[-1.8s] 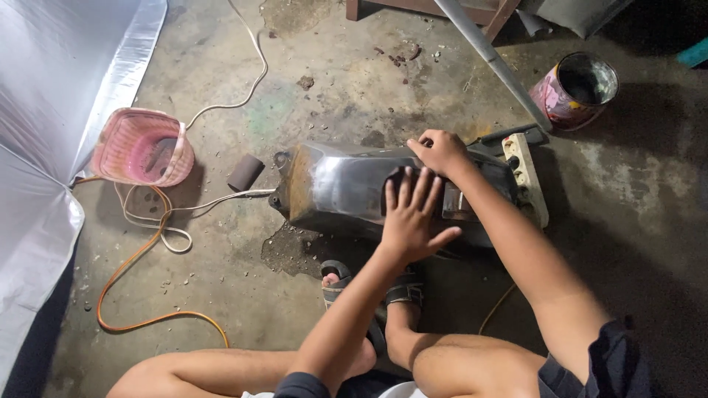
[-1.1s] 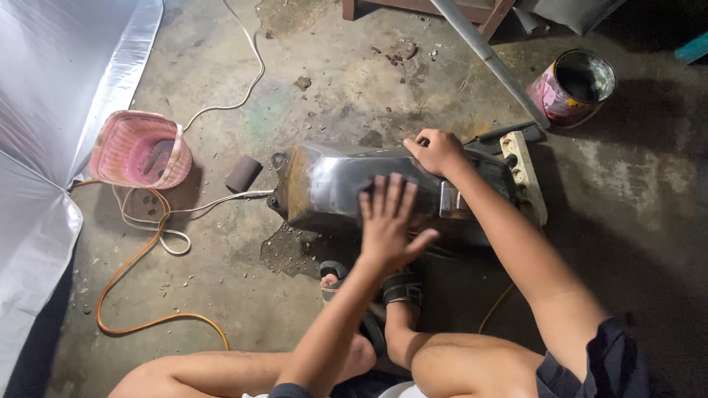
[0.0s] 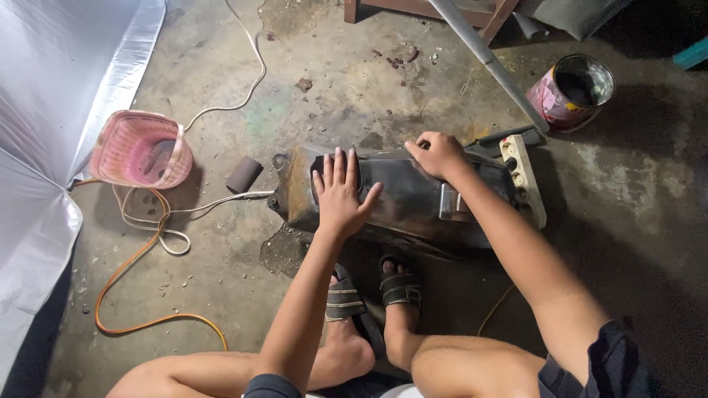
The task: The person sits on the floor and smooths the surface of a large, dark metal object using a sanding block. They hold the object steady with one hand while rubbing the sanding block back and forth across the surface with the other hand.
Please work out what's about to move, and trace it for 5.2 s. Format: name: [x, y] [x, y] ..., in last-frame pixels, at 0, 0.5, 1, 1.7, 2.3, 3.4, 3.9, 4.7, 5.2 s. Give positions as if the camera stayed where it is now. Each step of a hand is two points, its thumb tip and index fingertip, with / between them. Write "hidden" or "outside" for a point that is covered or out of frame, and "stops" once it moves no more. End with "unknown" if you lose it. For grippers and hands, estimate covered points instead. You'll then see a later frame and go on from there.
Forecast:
black sandpaper sanding pad: [334, 174] [362, 166] [362, 175] [317, 174] [328, 173] [313, 178] [333, 183] [350, 177] [355, 165]
left hand: [382, 189]/[352, 152] [416, 193]/[387, 148] [416, 207]/[389, 157] [365, 183]/[331, 146] [368, 194]/[349, 153] [352, 184]/[321, 154] [384, 212]/[352, 163] [405, 205]/[374, 156] [411, 190]/[381, 149]

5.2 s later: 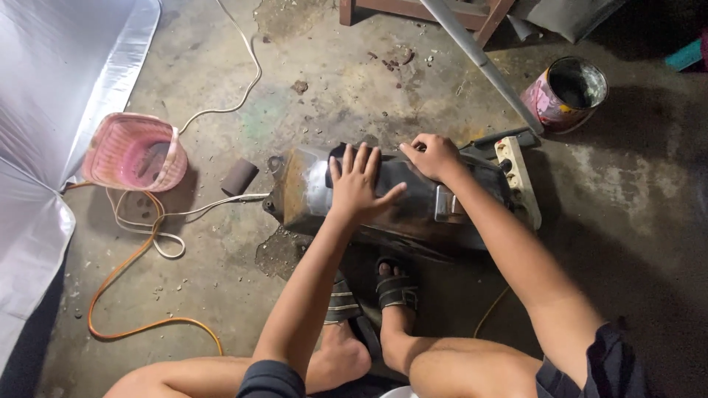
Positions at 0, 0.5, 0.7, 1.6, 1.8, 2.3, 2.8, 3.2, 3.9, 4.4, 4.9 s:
black sandpaper sanding pad: [350, 166] [374, 175] [347, 163] [322, 173] [335, 182] [311, 179] [326, 200] [309, 190] [318, 174] [330, 173] [324, 180]
left hand: [405, 191]/[375, 150] [429, 217]/[402, 162] [406, 186]/[375, 147] [369, 181]/[340, 147] [388, 214]/[360, 164] [356, 191]/[321, 154] [382, 228]/[342, 178] [359, 204]/[322, 164] [367, 182]/[336, 147] [381, 192]/[352, 150] [373, 201]/[343, 157]

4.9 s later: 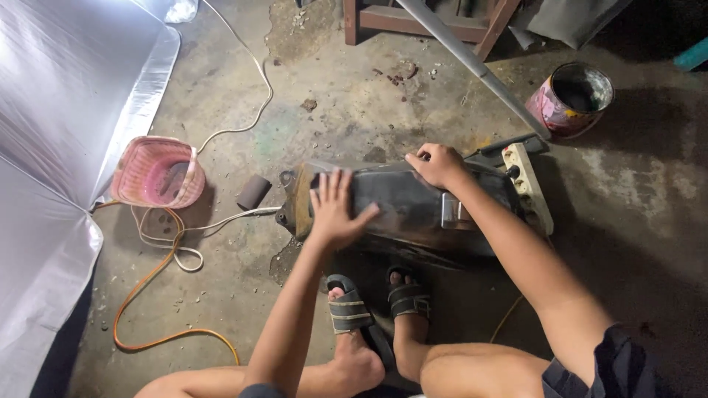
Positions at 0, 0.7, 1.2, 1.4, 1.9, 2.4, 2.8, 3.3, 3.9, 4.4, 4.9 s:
black sandpaper sanding pad: [331, 191] [323, 186] [338, 191] [322, 185] [323, 193] [319, 190] [324, 194] [317, 190] [325, 195] [317, 195] [316, 200]
left hand: [379, 211]/[349, 169] [373, 194]/[339, 159] [393, 212]/[357, 169] [368, 186]/[331, 158] [369, 198]/[335, 166] [365, 190]/[327, 164] [377, 204]/[335, 170] [362, 192]/[325, 166] [378, 206]/[335, 171] [366, 196]/[321, 170] [365, 206]/[322, 175]

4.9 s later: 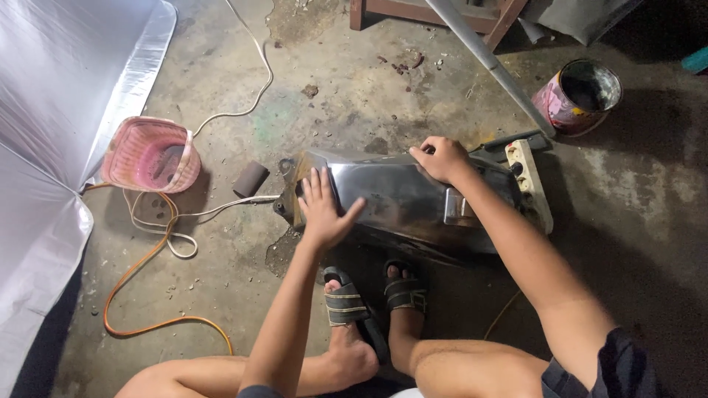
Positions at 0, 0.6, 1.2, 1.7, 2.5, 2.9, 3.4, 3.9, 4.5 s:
black sandpaper sanding pad: [317, 192] [321, 200] [315, 201] [310, 199] [312, 201] [316, 208] [313, 199] [314, 202] [309, 191]
left hand: [367, 200]/[324, 166] [374, 215]/[326, 176] [356, 201]/[314, 175] [343, 197]/[304, 177] [344, 196]/[306, 177] [356, 208]/[313, 185] [347, 194]/[307, 177] [350, 205]/[311, 181] [326, 187]/[306, 174]

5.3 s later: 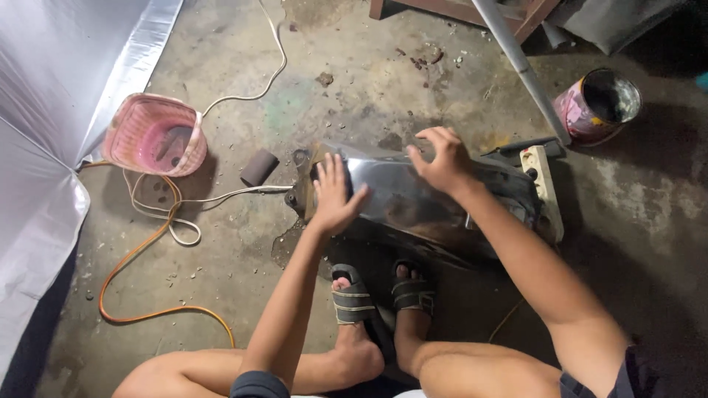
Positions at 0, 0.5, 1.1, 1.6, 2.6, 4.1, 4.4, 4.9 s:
black sandpaper sanding pad: [331, 179] [320, 192] [321, 208] [330, 201] [325, 189] [331, 193] [328, 189] [325, 192]
left hand: [369, 187]/[338, 153] [360, 203]/[326, 168] [363, 210]/[321, 184] [371, 205]/[327, 179] [361, 189]/[322, 168] [374, 201]/[328, 172] [368, 194]/[325, 167] [363, 195]/[322, 170]
right hand: [411, 148]/[416, 137] [400, 158]/[409, 143] [397, 159]/[407, 148] [391, 155]/[401, 147] stops

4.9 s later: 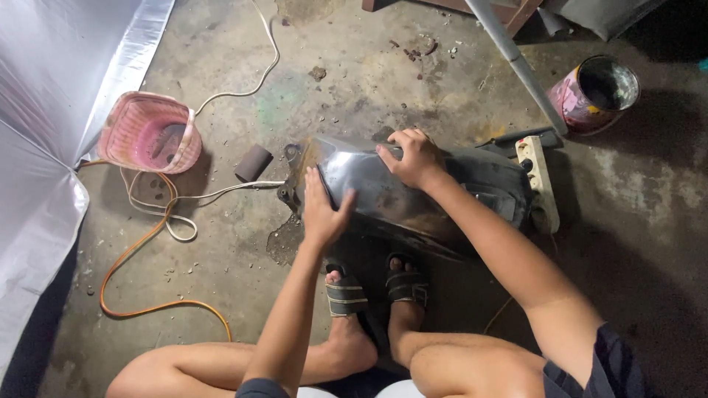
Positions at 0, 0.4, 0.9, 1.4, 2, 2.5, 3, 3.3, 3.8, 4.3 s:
left hand: [356, 192]/[314, 168] [356, 187]/[312, 168] [358, 188]/[311, 169] [361, 182]/[313, 178] [343, 180]/[308, 184] [346, 176]/[309, 171] [362, 188]/[317, 167] [364, 189]/[317, 168] [361, 177]/[318, 164] [367, 188]/[319, 165]

